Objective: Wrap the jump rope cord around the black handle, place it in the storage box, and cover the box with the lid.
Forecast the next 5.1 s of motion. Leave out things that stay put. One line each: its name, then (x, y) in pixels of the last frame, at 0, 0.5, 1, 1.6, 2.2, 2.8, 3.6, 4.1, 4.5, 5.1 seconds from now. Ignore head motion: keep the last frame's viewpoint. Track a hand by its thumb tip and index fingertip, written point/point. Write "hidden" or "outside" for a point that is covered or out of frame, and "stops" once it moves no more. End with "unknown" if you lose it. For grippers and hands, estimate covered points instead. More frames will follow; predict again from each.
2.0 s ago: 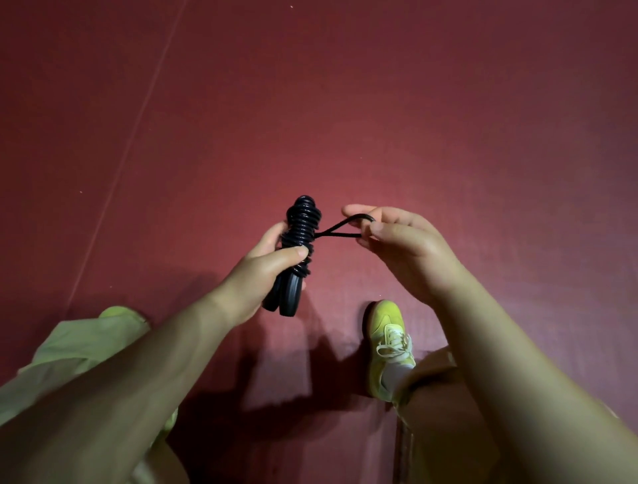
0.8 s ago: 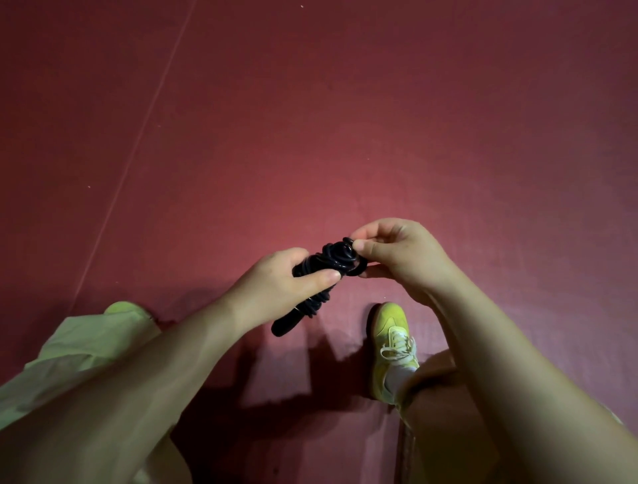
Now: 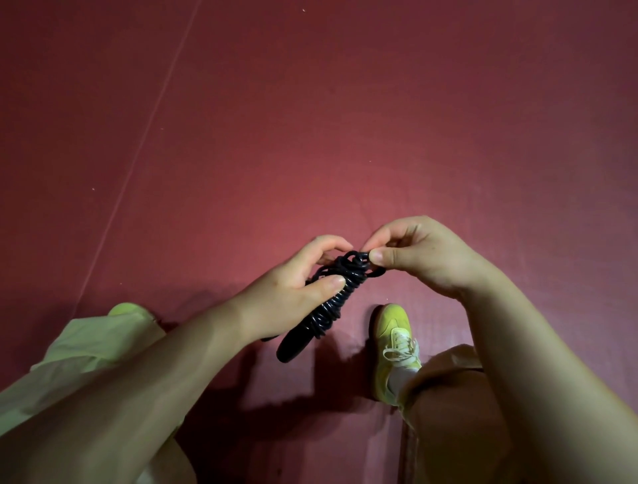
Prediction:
black jump rope: (326, 297) (327, 301) (317, 286) (309, 280) (295, 266) (299, 260) (305, 272) (290, 246) (295, 264) (309, 262)
left hand: (349, 278)/(365, 246) (358, 324)/(353, 271) (347, 297)/(353, 248) (337, 276)/(352, 238) (322, 258)/(335, 221) (327, 264)/(337, 217) (337, 284)/(350, 237) (327, 265)/(325, 210) (338, 293)/(341, 238) (347, 300)/(344, 235)
right hand: (368, 256)/(361, 256) (360, 269)/(355, 266) (356, 258)/(356, 258) (349, 242)/(344, 249) (347, 229)/(329, 231) (332, 245)/(348, 229) (346, 247)/(342, 252) (338, 219)/(331, 223) (334, 248)/(332, 252) (360, 251)/(353, 252)

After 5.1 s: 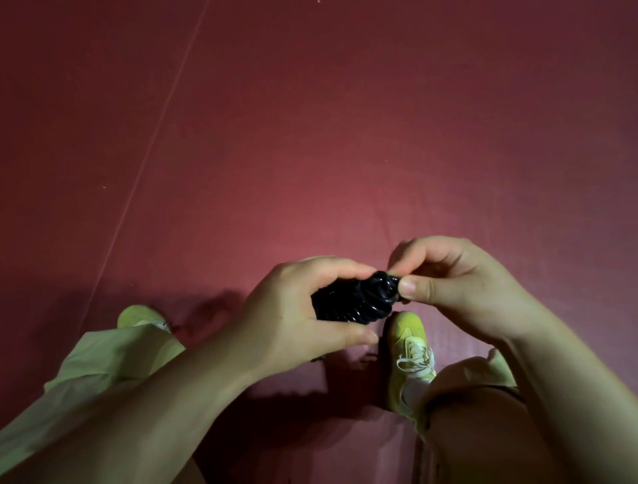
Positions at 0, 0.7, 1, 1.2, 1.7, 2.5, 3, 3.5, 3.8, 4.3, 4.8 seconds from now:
black jump rope: (349, 301) (331, 296) (335, 288) (335, 291) (334, 290) outside outside outside outside hidden hidden
translucent storage box lid: hidden hidden hidden hidden hidden outside outside outside outside outside (498, 456)
left hand: (386, 338)/(382, 261) (364, 323)/(362, 265) (363, 316)/(351, 258) (366, 315)/(354, 258) (353, 240)/(352, 223) outside (540, 441)/(539, 444) (533, 437)/(530, 437) (532, 435)/(522, 432) (555, 428)/(537, 403) (543, 388)/(521, 383)
right hand: (406, 286)/(392, 282) (372, 270)/(358, 276) (384, 262)/(363, 247) (385, 262)/(365, 246) (395, 236)/(367, 246) (624, 467)/(619, 448) outside outside outside (586, 471)/outside outside

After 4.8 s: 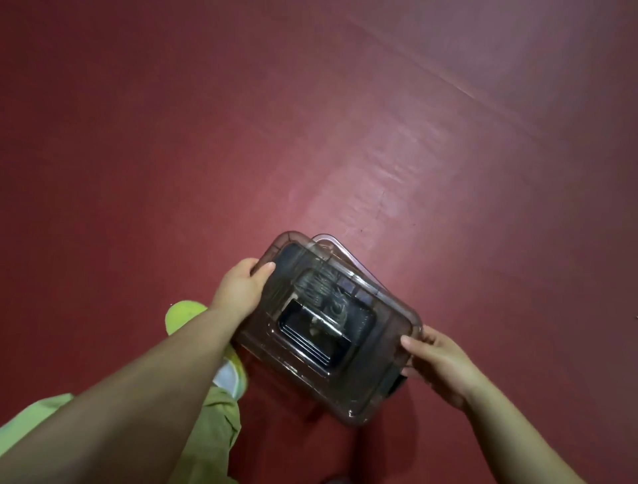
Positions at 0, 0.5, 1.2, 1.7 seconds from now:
translucent storage box lid: (327, 325) (345, 315) (338, 321) (339, 319)
left hand: (269, 261)/(266, 270) (296, 251)/(293, 237) (296, 273)/(277, 258) (288, 274)/(279, 266)
right hand: (392, 340)/(394, 338) (401, 345)/(410, 348) (384, 358)/(384, 365) (389, 359)/(393, 366)

